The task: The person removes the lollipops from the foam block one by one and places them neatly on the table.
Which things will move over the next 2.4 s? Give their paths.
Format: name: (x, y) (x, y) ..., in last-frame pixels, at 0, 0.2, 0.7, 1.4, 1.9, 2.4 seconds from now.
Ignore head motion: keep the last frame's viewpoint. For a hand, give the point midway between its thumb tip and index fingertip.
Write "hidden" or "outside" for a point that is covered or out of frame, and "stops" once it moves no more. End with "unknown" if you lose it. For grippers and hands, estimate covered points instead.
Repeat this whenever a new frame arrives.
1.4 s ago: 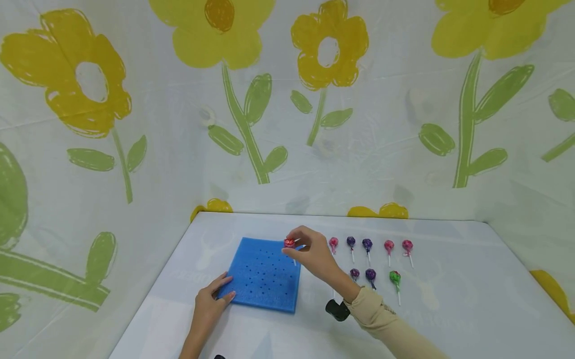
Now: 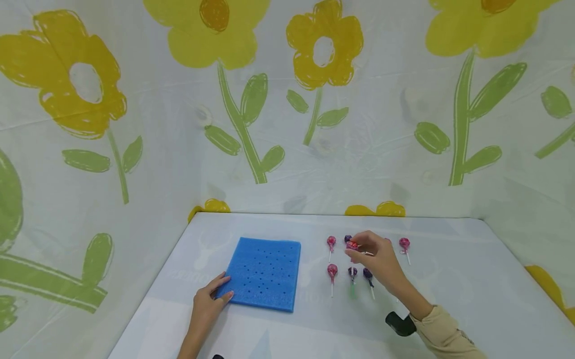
red lollipop: (352, 246) (364, 248) (383, 252) (404, 259) (411, 267) (413, 273)
right hand: (347, 247) (358, 249) (377, 249) (399, 256) (406, 264) (408, 272)

